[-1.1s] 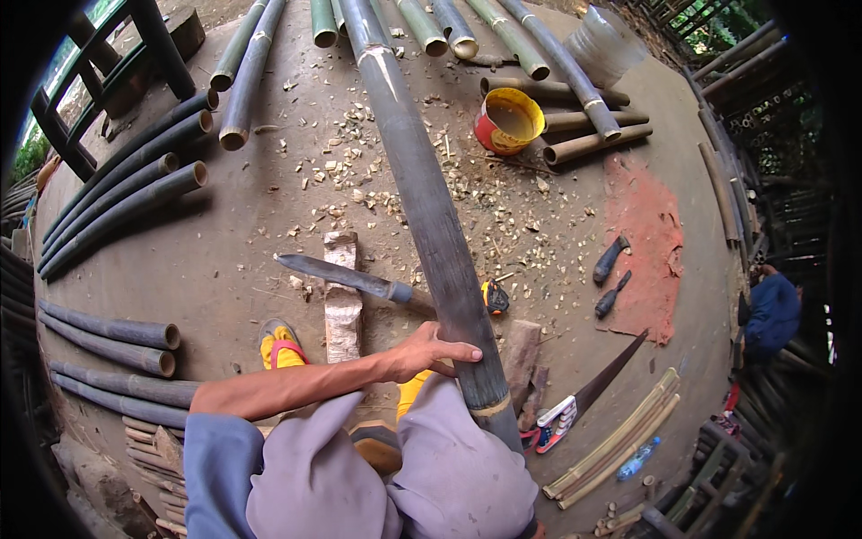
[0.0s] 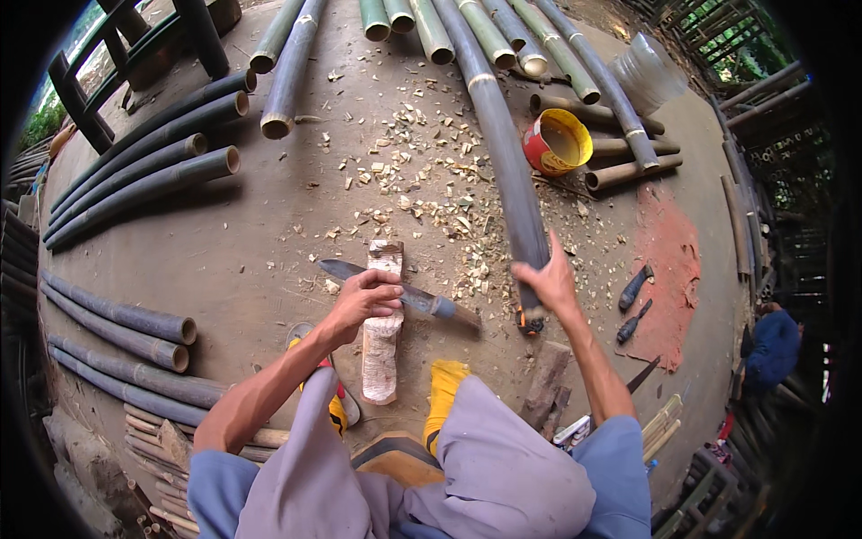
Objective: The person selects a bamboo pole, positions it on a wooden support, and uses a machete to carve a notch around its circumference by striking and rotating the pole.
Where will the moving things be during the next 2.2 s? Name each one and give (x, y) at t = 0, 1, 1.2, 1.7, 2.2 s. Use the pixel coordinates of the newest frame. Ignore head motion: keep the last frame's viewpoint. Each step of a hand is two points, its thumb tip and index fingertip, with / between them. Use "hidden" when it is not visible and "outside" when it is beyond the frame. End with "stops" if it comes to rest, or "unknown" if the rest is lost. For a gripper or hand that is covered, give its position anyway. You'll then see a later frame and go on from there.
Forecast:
dark green bamboo pole: (139, 193) (139, 193) (139, 193) (131, 238) (170, 295)
left hand: (401, 290)/(399, 282) (241, 325)/(222, 308) (250, 318)/(228, 301) (246, 319)/(226, 302) (255, 326)/(243, 299)
right hand: (520, 267)/(559, 228) (322, 213)/(305, 189) (241, 177)/(232, 140) (234, 239)/(235, 208) (291, 334)/(307, 317)

